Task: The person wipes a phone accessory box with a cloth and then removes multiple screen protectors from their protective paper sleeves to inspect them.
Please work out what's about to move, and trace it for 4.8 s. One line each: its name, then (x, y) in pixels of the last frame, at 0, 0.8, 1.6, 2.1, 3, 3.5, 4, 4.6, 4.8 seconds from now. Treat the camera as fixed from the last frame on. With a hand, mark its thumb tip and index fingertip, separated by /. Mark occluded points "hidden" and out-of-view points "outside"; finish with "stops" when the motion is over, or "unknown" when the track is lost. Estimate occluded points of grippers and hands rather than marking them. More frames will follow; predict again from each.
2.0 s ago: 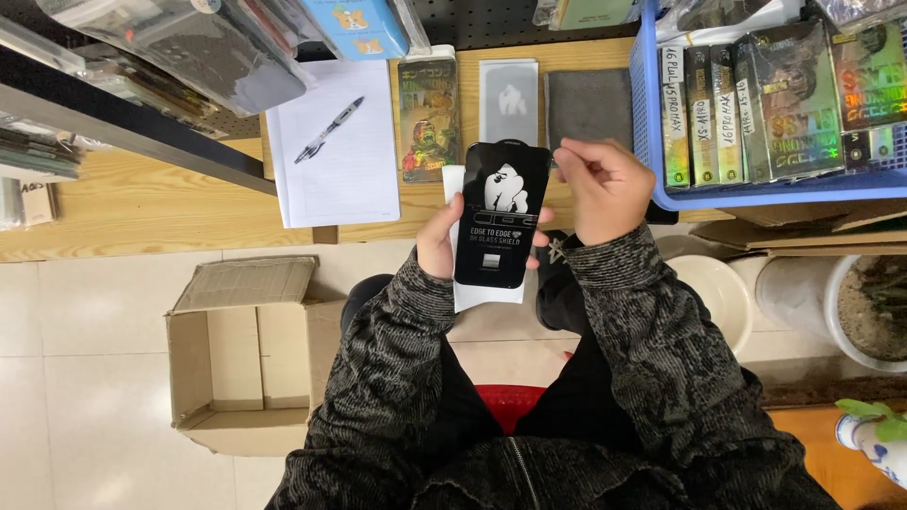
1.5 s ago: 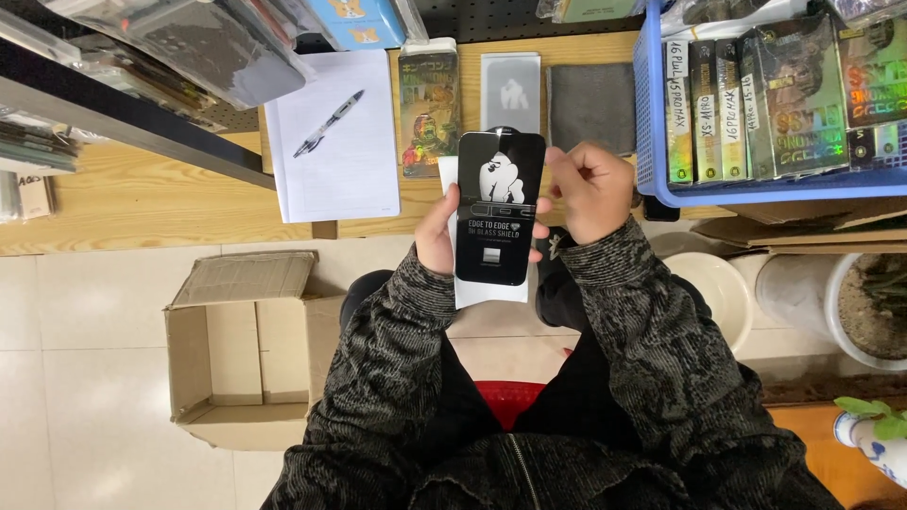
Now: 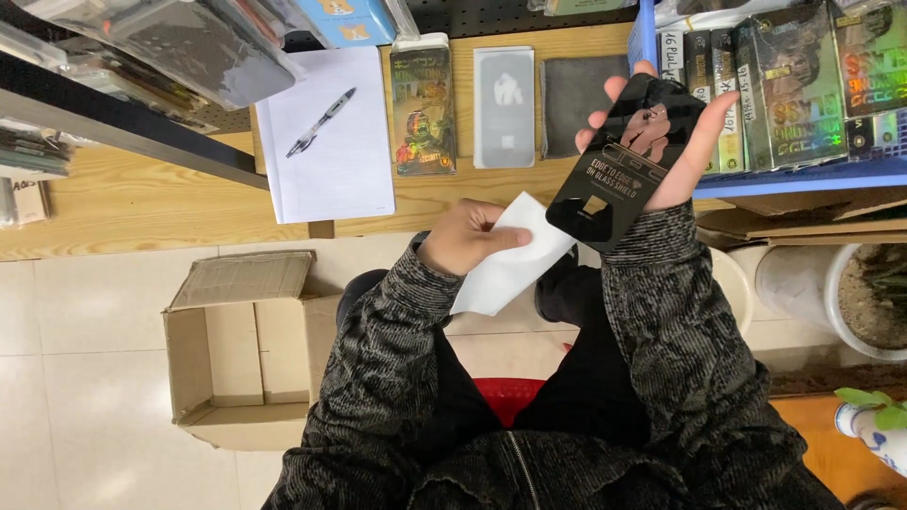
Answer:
black glass screen protector with gorilla logo: (625, 163) (570, 176) (502, 227) (453, 212) (527, 205) (495, 235) (415, 190) (433, 192) (428, 196)
white translucent paper sleeve: (512, 255) (541, 287) (502, 224) (453, 211) (527, 203) (495, 235) (415, 190) (433, 192) (428, 196)
left hand: (528, 238)/(529, 237) (546, 256)/(558, 245) (505, 180)/(500, 191) (371, 139)/(406, 144) (511, 189)/(492, 204) (495, 179)/(495, 188) (360, 137)/(380, 148) (371, 133)/(397, 150) (356, 142)/(387, 152)
right hand: (729, 106)/(639, 72) (640, 109)/(571, 100) (537, 158)/(517, 145) (458, 258)/(461, 256) (548, 153)/(537, 169) (525, 158)/(535, 195) (466, 234)/(470, 260) (480, 214)/(467, 230) (461, 248)/(469, 264)

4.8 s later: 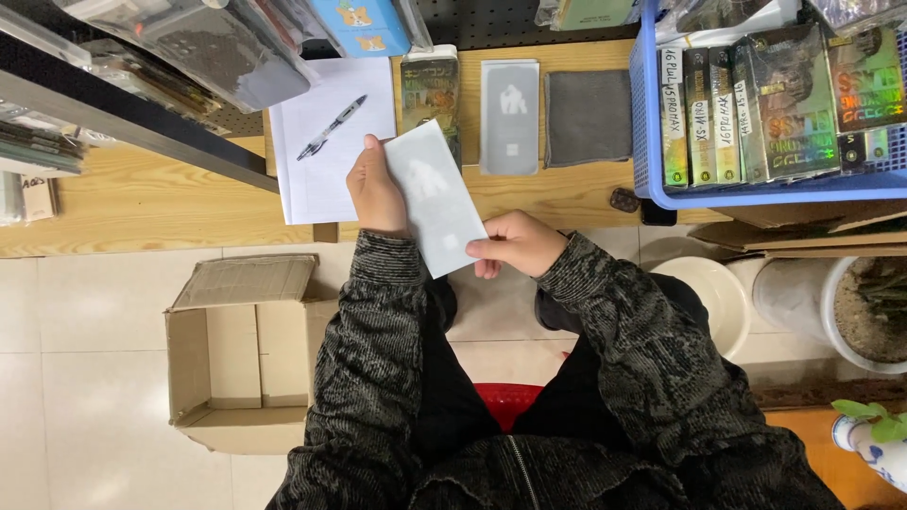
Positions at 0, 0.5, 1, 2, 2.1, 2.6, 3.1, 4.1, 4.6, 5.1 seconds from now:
black glass screen protector with gorilla logo: (435, 198) (466, 151) (432, 118) stops
white translucent paper sleeve: (435, 198) (466, 151) (432, 118) stops
black glass screen protector with gorilla logo: (509, 118) (509, 118) (509, 118) (509, 122) (508, 124) (493, 146) (472, 215) (477, 199) (560, 243) (647, 176)
white translucent paper sleeve: (509, 118) (509, 118) (509, 118) (509, 122) (508, 124) (493, 146) (472, 216) (477, 225) (548, 289) (556, 322)
left hand: (366, 147)/(396, 156) (450, 176)/(425, 124) (431, 147)/(418, 122) (473, 160)/(424, 119) (474, 159)/(424, 118) (428, 127)/(463, 113) (428, 183)/(491, 157) (435, 181)/(529, 187) (518, 231)/(603, 256) (571, 264)/(615, 297)
right hand: (466, 250)/(473, 266) (481, 203)/(482, 220) (495, 202)/(498, 202) (516, 183)/(507, 158) (514, 183)/(506, 162) (525, 197)/(510, 186) (498, 250)/(499, 274) (503, 259)/(495, 249) (620, 206)/(543, 143) (710, 127)/(661, 76)

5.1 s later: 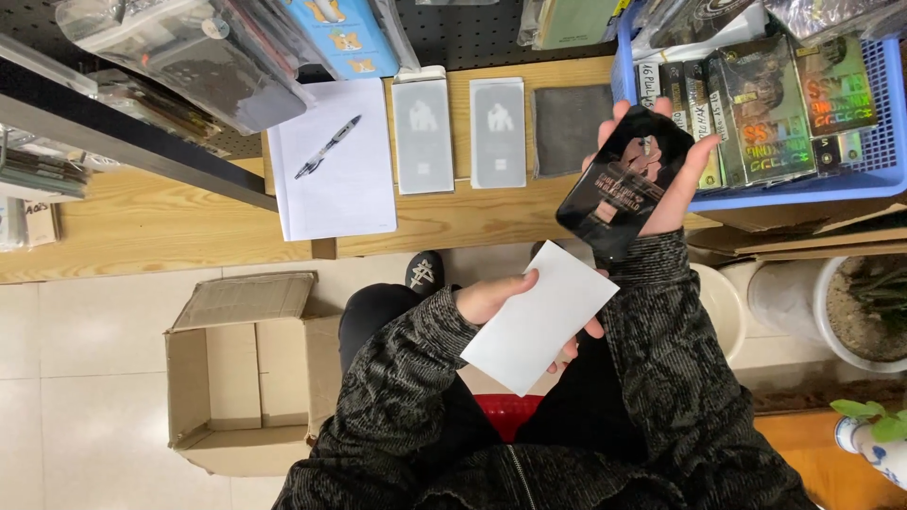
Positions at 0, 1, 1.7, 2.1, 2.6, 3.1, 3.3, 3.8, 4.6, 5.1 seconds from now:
black glass screen protector with gorilla logo: (625, 181) (501, 248) (465, 224) (442, 214) (499, 251) (453, 218) (443, 213) (494, 246) (476, 229) (501, 253)
white translucent paper sleeve: (540, 317) (468, 258) (440, 267) (415, 247) (467, 248) (431, 258) (404, 200) (464, 234) (444, 233) (480, 234)
left hand: (558, 267)/(601, 298) (465, 204)/(536, 225) (423, 174)/(487, 167) (392, 174)/(463, 167) (477, 211)/(523, 209) (407, 177)/(476, 171) (392, 172)/(462, 165) (471, 194)/(511, 187) (469, 178)/(521, 175) (493, 209)/(519, 196)
right hand: (682, 134)/(636, 89) (548, 202)/(531, 152) (479, 303)/(449, 243) (466, 337)/(431, 288) (531, 231)/(509, 178) (461, 331)/(431, 274) (448, 336)/(418, 288) (519, 252)/(492, 193) (471, 295)/(441, 245) (510, 246)/(499, 179)

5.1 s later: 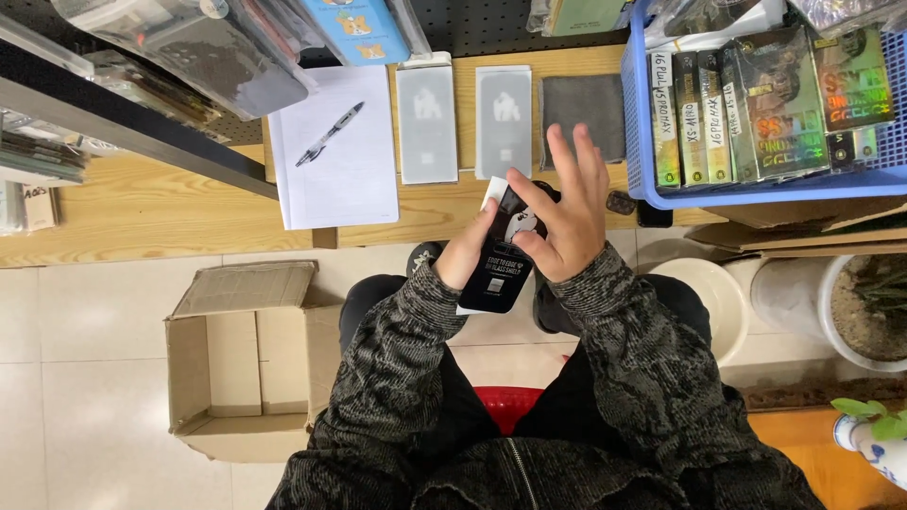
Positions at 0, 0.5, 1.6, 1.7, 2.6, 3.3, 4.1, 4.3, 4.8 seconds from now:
black glass screen protector with gorilla logo: (506, 246) (493, 234) (435, 193) (432, 193) (422, 190) (424, 191) (420, 191) (427, 192) (447, 197)
white translucent paper sleeve: (485, 227) (459, 227) (443, 236) (439, 237) (405, 224) (421, 236) (424, 237) (422, 237) (419, 214)
left hand: (499, 202)/(525, 188) (463, 196)/(511, 198) (394, 163)/(442, 149) (389, 163)/(436, 146) (363, 159)/(433, 136) (361, 160)/(425, 134) (361, 163)/(406, 130) (357, 154)/(431, 133) (405, 156)/(442, 147)
right hand: (516, 240)/(506, 171) (526, 226)/(529, 156) (498, 286)/(472, 220) (498, 290)/(470, 226) (462, 336)/(427, 279) (480, 310)/(453, 254) (494, 296)/(474, 235) (485, 305)/(463, 247) (480, 323)/(449, 272)

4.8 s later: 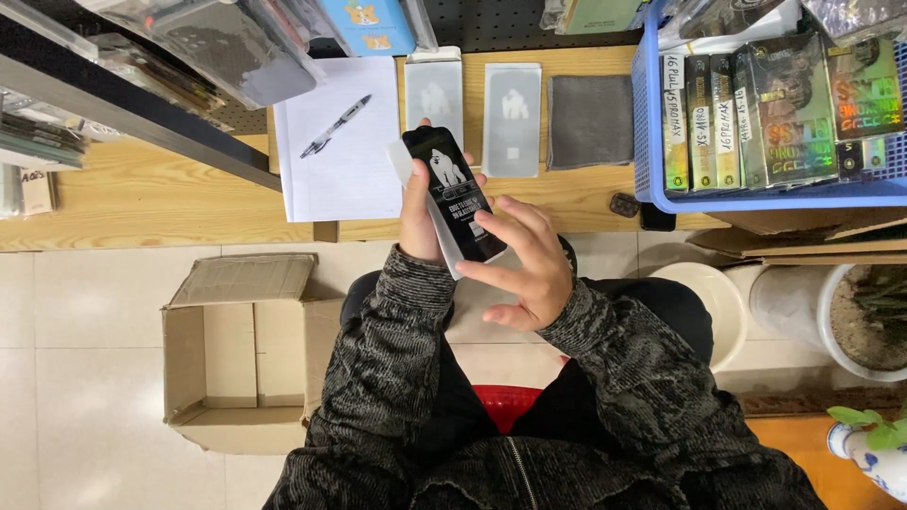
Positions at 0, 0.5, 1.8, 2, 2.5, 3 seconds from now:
black glass screen protector with gorilla logo: (455, 194) (514, 236) (556, 224) (553, 231) stops
white translucent paper sleeve: (427, 210) (491, 235) (468, 206) (459, 203) (488, 216) (489, 217)
left hand: (415, 151)/(451, 142) (499, 210)/(515, 155) (471, 175)/(474, 152) (455, 177)/(470, 160) (513, 196)/(516, 172) (510, 189)/(516, 176)
right hand: (486, 322)/(456, 270) (533, 258)/(500, 211) (610, 173)/(553, 141) (613, 183)/(549, 147) (605, 186)/(549, 151) (603, 175)/(544, 144)

